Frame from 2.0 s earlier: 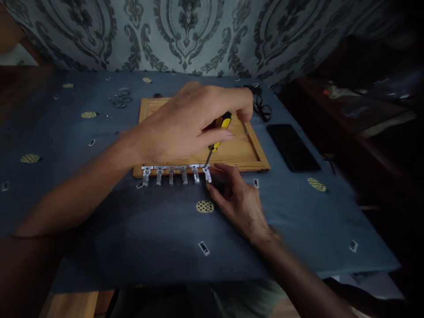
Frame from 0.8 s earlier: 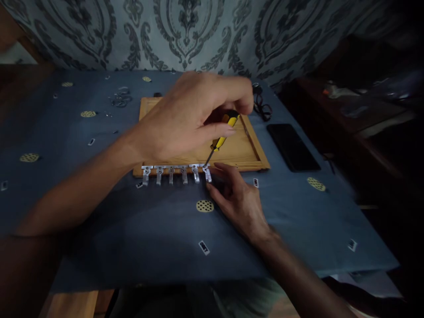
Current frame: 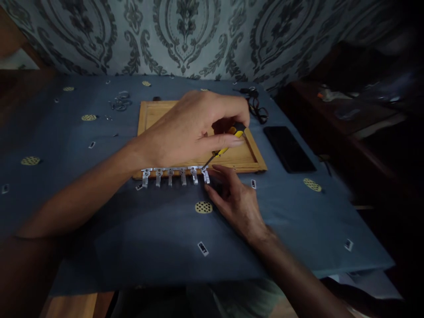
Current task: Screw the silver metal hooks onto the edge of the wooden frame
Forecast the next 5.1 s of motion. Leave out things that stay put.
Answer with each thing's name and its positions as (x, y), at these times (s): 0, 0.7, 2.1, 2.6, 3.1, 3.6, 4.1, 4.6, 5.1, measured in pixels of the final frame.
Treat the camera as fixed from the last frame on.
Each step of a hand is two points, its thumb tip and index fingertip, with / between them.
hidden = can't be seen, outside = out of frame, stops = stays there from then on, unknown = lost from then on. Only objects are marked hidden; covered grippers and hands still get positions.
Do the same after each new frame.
yellow and black screwdriver: (223, 149) (220, 145) (221, 144) (218, 141) (219, 146) (217, 143) (214, 132) (216, 139) (217, 143)
left hand: (238, 138)/(242, 136) (235, 135)/(234, 132) (232, 135)/(234, 130) (230, 127)/(232, 123) (237, 135)/(237, 127) (234, 133)/(234, 126) (232, 119)/(221, 116) (235, 132)/(223, 127) (236, 134)/(224, 130)

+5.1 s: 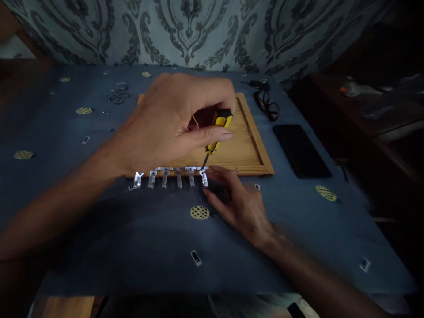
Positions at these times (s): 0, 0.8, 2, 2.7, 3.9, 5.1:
yellow and black screwdriver: (214, 143) (236, 138) hidden hidden (211, 171) hidden
left hand: (238, 134)/(223, 128) (264, 141)/(257, 140) (284, 85)/(301, 100) (312, 82)/(296, 124) unknown

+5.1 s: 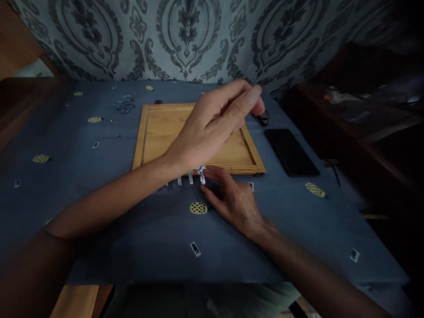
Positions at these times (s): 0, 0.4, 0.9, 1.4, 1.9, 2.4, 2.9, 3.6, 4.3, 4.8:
yellow and black screwdriver: hidden (203, 163) (207, 157) (212, 152) hidden hidden hidden hidden hidden (201, 162)
left hand: (264, 84)/(261, 121) (281, 65)/(263, 127) (281, 81)/(265, 128) (283, 77)/(268, 128) (296, 48)/(265, 126) (286, 84)/(271, 120) (300, 44)/(262, 125) (291, 69)/(264, 130) (293, 90)/(269, 132) (272, 77)/(260, 125)

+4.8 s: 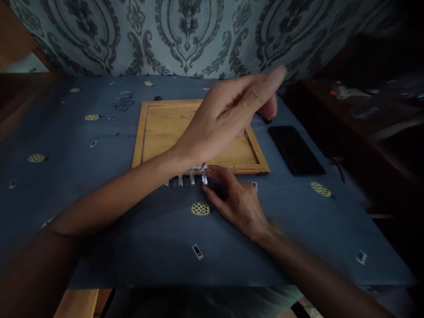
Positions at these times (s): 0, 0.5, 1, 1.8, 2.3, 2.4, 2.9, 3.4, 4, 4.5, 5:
yellow and black screwdriver: (204, 163) (207, 157) hidden hidden (204, 162) (205, 161) (210, 152) hidden hidden (212, 156) (212, 154)
left hand: (287, 67)/(270, 122) (295, 54)/(275, 127) (335, 67)/(280, 135) (317, 74)/(278, 133) (298, 67)/(267, 125) (300, 73)/(268, 123) (297, 67)/(269, 132) (307, 73)/(272, 138) (315, 85)/(283, 134) (298, 74)/(270, 138) (310, 69)/(274, 139)

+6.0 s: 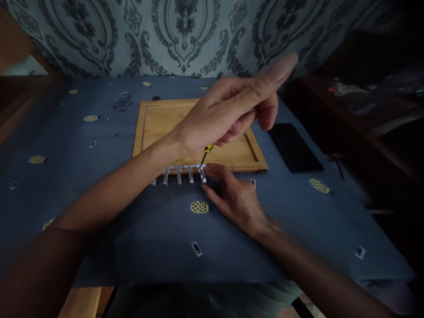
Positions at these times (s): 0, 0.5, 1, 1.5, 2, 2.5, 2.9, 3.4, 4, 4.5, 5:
yellow and black screwdriver: (209, 148) (208, 150) (208, 151) (208, 152) (208, 153) (209, 153) (208, 153) (208, 152) (196, 158) hidden hidden
left hand: (290, 61)/(264, 129) (293, 59)/(264, 133) (283, 76)/(263, 129) (289, 71)/(265, 131) (309, 95)/(273, 147) (302, 81)/(269, 140) (293, 79)/(265, 128) (294, 71)/(263, 139) (282, 43)/(258, 123) (277, 65)/(256, 129) (280, 80)/(255, 138)

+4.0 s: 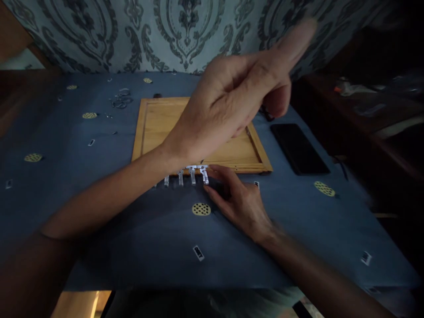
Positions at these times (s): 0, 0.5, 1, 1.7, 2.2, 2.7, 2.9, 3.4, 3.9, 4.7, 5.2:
yellow and black screwdriver: (202, 161) hidden hidden (213, 159) (219, 137) (210, 151) (207, 156) (162, 116) (123, 127) (161, 137) (161, 137)
left hand: (308, 32)/(274, 124) (299, 58)/(270, 131) (299, 76)/(268, 141) (293, 113)/(276, 157) (202, 69)/(231, 102) unknown

